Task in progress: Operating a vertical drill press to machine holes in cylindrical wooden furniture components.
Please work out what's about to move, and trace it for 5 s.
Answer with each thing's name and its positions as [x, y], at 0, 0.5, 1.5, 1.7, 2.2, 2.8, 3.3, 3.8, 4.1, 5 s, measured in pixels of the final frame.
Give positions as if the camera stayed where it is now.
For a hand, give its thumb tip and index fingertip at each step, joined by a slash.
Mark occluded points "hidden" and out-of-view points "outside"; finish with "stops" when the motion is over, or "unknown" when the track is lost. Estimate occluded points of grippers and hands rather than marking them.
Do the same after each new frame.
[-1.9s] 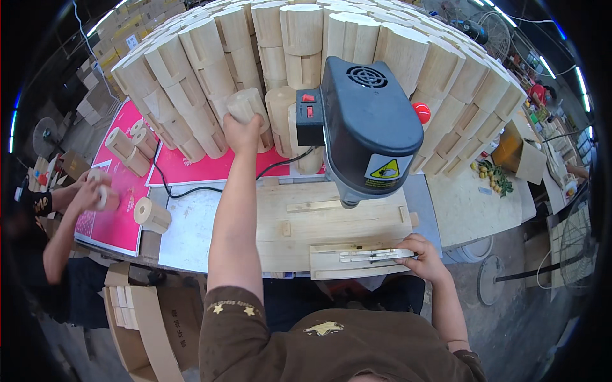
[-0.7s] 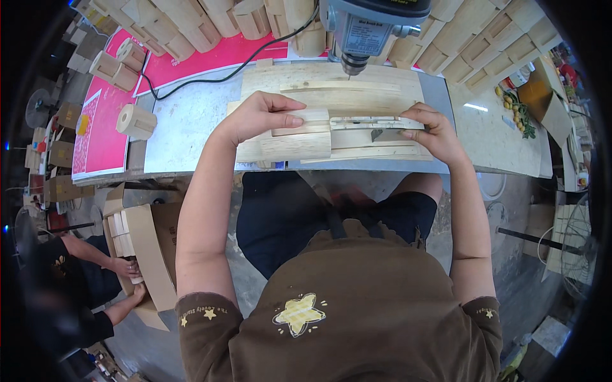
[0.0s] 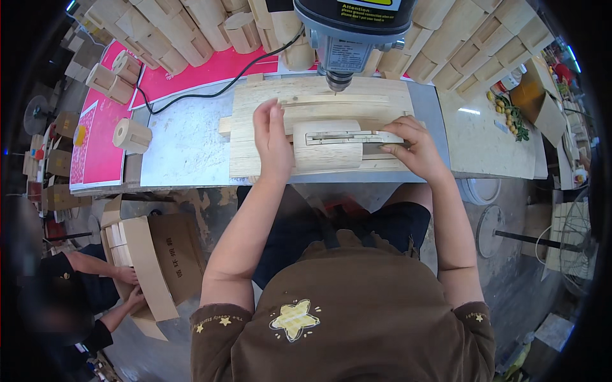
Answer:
grooved wooden cylinder: [327, 146] [340, 118] [317, 112] [317, 112] [319, 112] [340, 111] [338, 109] [339, 111] [340, 110] [286, 160]
wooden drilling jig with guide arm: [358, 147] [365, 119] [348, 114] [347, 114] [348, 113] [368, 112] [366, 111] [368, 112] [368, 111] [367, 158]
drill press feed lever with red knob: outside outside [431, 1] [426, 63] [400, 95] [433, 14] [398, 92] outside outside outside
left hand: [285, 110]/[289, 103] [318, 153]/[305, 122] [299, 139]/[292, 123] [300, 139]/[293, 124] [301, 140]/[296, 118] [321, 138]/[314, 113] [320, 138]/[314, 113] [322, 136]/[315, 115] [325, 131]/[317, 115] [266, 141]/[262, 157]
right hand: [386, 149]/[383, 132] [392, 125]/[393, 106] outside [424, 61]/[428, 60] [387, 108]/[391, 106] outside/[426, 4] [385, 106]/[387, 101] outside [392, 104]/[394, 81] [406, 164]/[405, 148]

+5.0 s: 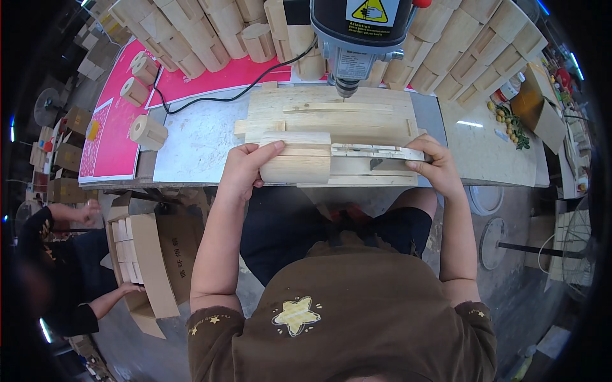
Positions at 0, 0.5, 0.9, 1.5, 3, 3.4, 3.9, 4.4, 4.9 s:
grooved wooden cylinder: [296, 159] [339, 151] [339, 121] [326, 118] [350, 117] [347, 119] [346, 117] [343, 119] [190, 130]
wooden drilling jig with guide arm: [371, 160] [365, 155] [364, 121] [352, 118] [375, 119] [372, 120] [372, 119] [369, 120] [360, 147]
drill press feed lever with red knob: [418, 6] [418, 6] [418, 6] [418, 6] [424, 22] [404, 94] [426, 30] [420, 3] [420, 3]
left hand: [279, 141]/[275, 156] [317, 145]/[316, 154] [320, 152]/[311, 123] [311, 142]/[304, 124] [330, 142]/[324, 116] [329, 144]/[323, 118] [328, 144]/[322, 118] [327, 141]/[317, 120] [174, 128]/[178, 132]
right hand: [407, 166]/[406, 151] [392, 159]/[392, 146] [389, 124]/[390, 109] [411, 39]/[415, 20] outside/[421, 13] [398, 112]/[397, 105] [420, 9]/[418, 13] [394, 126]/[393, 108] [401, 150]/[401, 138]

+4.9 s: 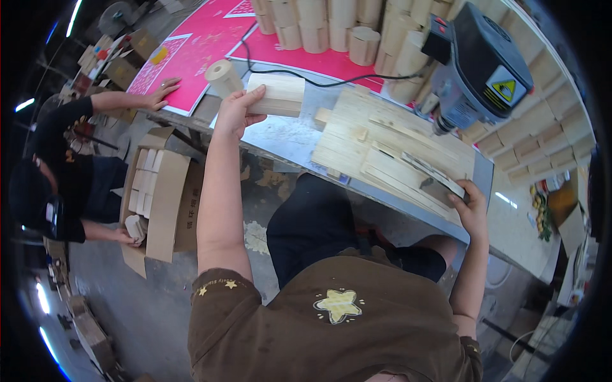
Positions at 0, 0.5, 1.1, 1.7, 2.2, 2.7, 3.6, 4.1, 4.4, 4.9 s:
grooved wooden cylinder: [275, 95] [300, 106] [372, 155] [378, 155] [375, 164] [415, 175] [404, 141] [405, 140] [406, 140] [424, 150]
wooden drilling jig with guide arm: [419, 180] [409, 182] [422, 190] [424, 185] [426, 188] [426, 186] [422, 152] [422, 152] [423, 153] [440, 160]
drill press feed lever with red knob: [521, 85] [521, 85] [521, 85] [521, 85] [521, 85] [521, 85] [520, 86] [492, 147] [480, 149] [519, 89]
left hand: [263, 87]/[262, 92] [277, 86]/[284, 102] [368, 118]/[351, 139] [378, 125]/[354, 149] [369, 135]/[350, 155] [388, 172]/[381, 161] [377, 159]/[381, 135] [378, 158]/[376, 142] [379, 158]/[378, 142] [396, 164]/[399, 145]
right hand: [452, 197]/[456, 187] [447, 197]/[450, 186] [450, 206]/[455, 195] [453, 199]/[456, 188] [451, 200]/[454, 188] [447, 197]/[451, 184] [528, 76]/[518, 73] [482, 161]/[482, 161] [461, 162]/[466, 156] [521, 69]/[519, 79]

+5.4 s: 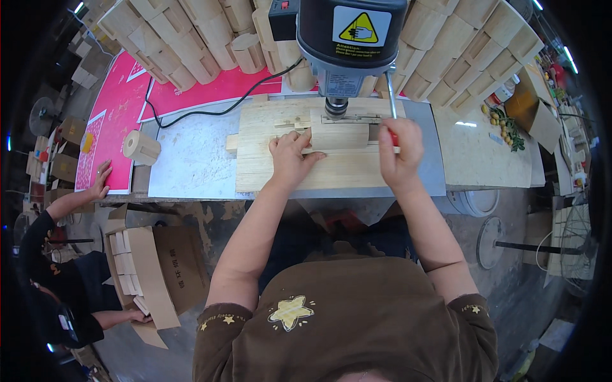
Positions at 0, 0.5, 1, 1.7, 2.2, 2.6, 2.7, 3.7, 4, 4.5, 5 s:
grooved wooden cylinder: [339, 130] [335, 131] [340, 133] [153, 160] [144, 155] [144, 155] [144, 155] hidden hidden hidden hidden
grooved wooden cylinder: [249, 53] [249, 53] [249, 53] [249, 53] [249, 53] [243, 58] [245, 56] [286, 177] [306, 177] [341, 160] [319, 132]
wooden drilling jig with guide arm: [365, 131] [361, 130] [365, 134] [363, 178] [360, 179] [352, 187] [349, 184] [354, 169] [354, 173] [366, 161] [345, 133]
drill press feed lever with red knob: [393, 108] [410, 37] [410, 9] stops
left hand: [321, 157]/[314, 130] [319, 157]/[312, 132] [322, 153]/[310, 132] [158, 162]/[149, 153] [195, 101]/[178, 87] [249, 60]/[240, 47] [257, 61]/[244, 50] [292, 165]/[287, 151] [303, 141]/[307, 140] [320, 192]/[308, 165] [302, 162]/[294, 134]
right hand: [382, 130]/[385, 123] [402, 15]/[408, 17] [392, 141]/[393, 123] [401, 180]/[403, 170] [398, 181]/[402, 169] [392, 187]/[393, 175] [390, 187]/[391, 175] [388, 167]/[389, 156] [383, 170]/[384, 159] [394, 160]/[397, 148] [370, 131]/[374, 115]

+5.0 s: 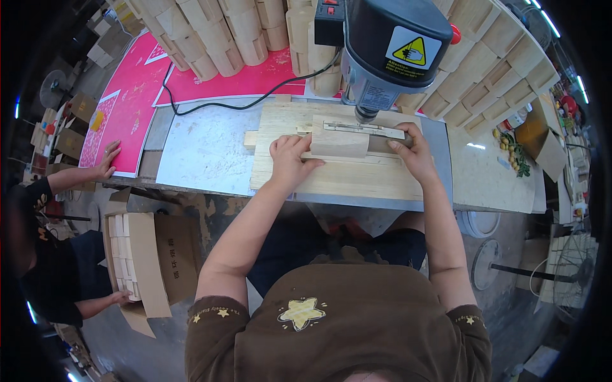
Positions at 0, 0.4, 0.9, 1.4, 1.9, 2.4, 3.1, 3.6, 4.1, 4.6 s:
grooved wooden cylinder: [339, 138] [339, 136] [338, 137] [337, 136] [356, 136] [366, 138] [366, 133] [364, 138] [273, 182] [277, 170]
wooden drilling jig with guide arm: [364, 141] [364, 140] [363, 142] [363, 141] [380, 140] [386, 139] [389, 139] [390, 145] [399, 187] [381, 185]
drill press feed lever with red knob: [452, 36] [452, 36] [435, 113] [423, 119] [453, 76] [414, 131] [453, 39] stops
left hand: [319, 165]/[314, 136] [316, 163]/[314, 137] [316, 164]/[313, 139] [316, 164]/[312, 140] [333, 161]/[329, 145] [345, 162]/[340, 136] [346, 160]/[343, 130] [350, 157]/[341, 135] [268, 172]/[255, 175] [260, 150]/[260, 162]
right hand: [389, 142]/[395, 127] [455, 43]/[448, 36] [434, 118]/[435, 117] [413, 135]/[414, 130] [444, 58]/[444, 63] [411, 140]/[410, 130] [446, 48]/[438, 43] [413, 147]/[413, 133] [438, 185]/[437, 175] [422, 191]/[425, 178]

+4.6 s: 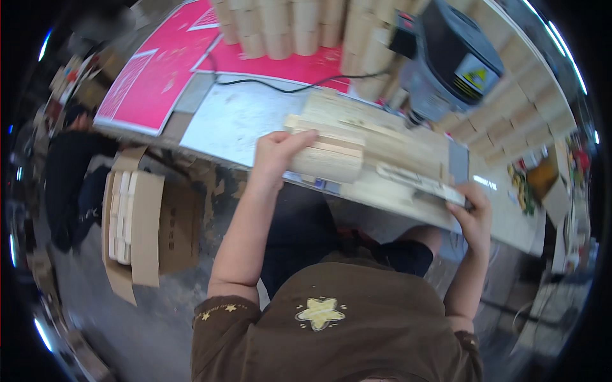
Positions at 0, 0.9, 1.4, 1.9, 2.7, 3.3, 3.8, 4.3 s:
grooved wooden cylinder: [326, 156] [392, 174] [389, 148] [379, 143] [385, 142] [389, 144] [399, 148] [401, 151]
wooden drilling jig with guide arm: [413, 194] [408, 186] [408, 158] [402, 150] [408, 151] [411, 153] [420, 157] [421, 159]
drill press feed lever with red knob: [503, 78] [503, 78] [503, 78] [503, 78] [475, 144] [485, 142] [500, 108] [454, 155]
left hand: [315, 131]/[309, 144] [374, 160]/[368, 164] [363, 170]/[364, 135] [354, 163]/[356, 138] [359, 161]/[361, 136] [363, 163]/[366, 138] [372, 166]/[376, 141] [374, 166]/[375, 145]
right hand: [448, 206]/[453, 195] [431, 196]/[435, 185] [428, 168]/[436, 156] [426, 156]/[436, 135] [473, 153]/[472, 147] [485, 141]/[483, 136] [501, 91]/[498, 96] [438, 159]/[441, 155]

